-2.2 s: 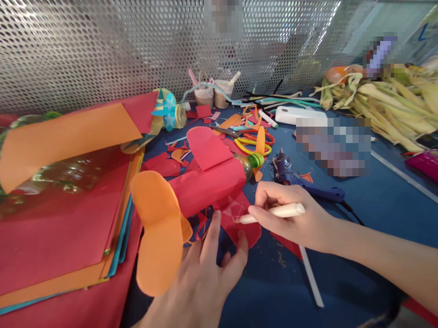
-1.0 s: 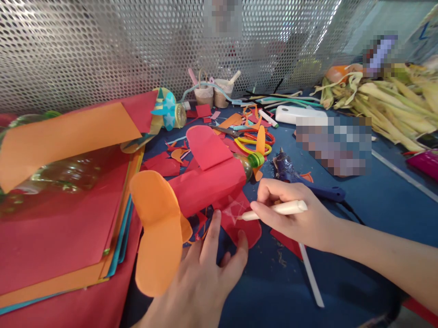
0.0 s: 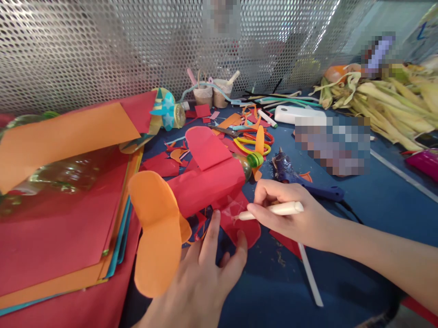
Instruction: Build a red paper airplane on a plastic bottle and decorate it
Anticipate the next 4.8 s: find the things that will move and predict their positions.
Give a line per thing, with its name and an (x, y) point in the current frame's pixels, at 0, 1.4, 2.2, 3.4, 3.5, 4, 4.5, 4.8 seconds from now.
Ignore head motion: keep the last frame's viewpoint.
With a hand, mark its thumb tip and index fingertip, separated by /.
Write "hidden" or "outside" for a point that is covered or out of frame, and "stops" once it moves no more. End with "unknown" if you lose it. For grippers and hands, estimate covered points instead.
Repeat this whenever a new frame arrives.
white marker pen: (270, 211) (272, 210) (271, 215) (279, 198) (274, 204) (266, 206) stops
left hand: (209, 262)/(241, 237) (210, 260)/(241, 235) (209, 265)/(240, 237) (204, 270)/(238, 235) stops
right hand: (247, 209)/(265, 215) (249, 207)/(269, 214) (249, 212)/(267, 218) (260, 192)/(271, 197) (257, 201)/(267, 201) (246, 207)/(262, 208) stops

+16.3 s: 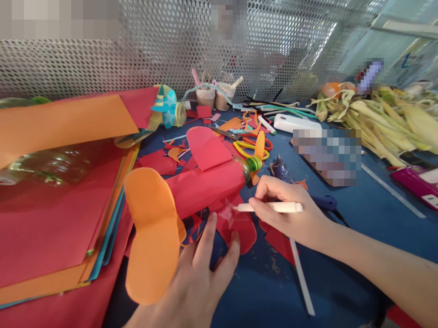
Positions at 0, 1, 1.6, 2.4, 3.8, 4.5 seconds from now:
white marker pen: (269, 208) (272, 203) (276, 198) (267, 204) stops
left hand: (199, 276)/(233, 242) (197, 275)/(230, 242) (197, 261)/(228, 235) (194, 270)/(233, 237) (190, 274)/(235, 238) (191, 275)/(235, 238)
right hand: (250, 202)/(267, 209) (254, 197)/(271, 204) (250, 195)/(265, 201) (245, 204)/(264, 207) stops

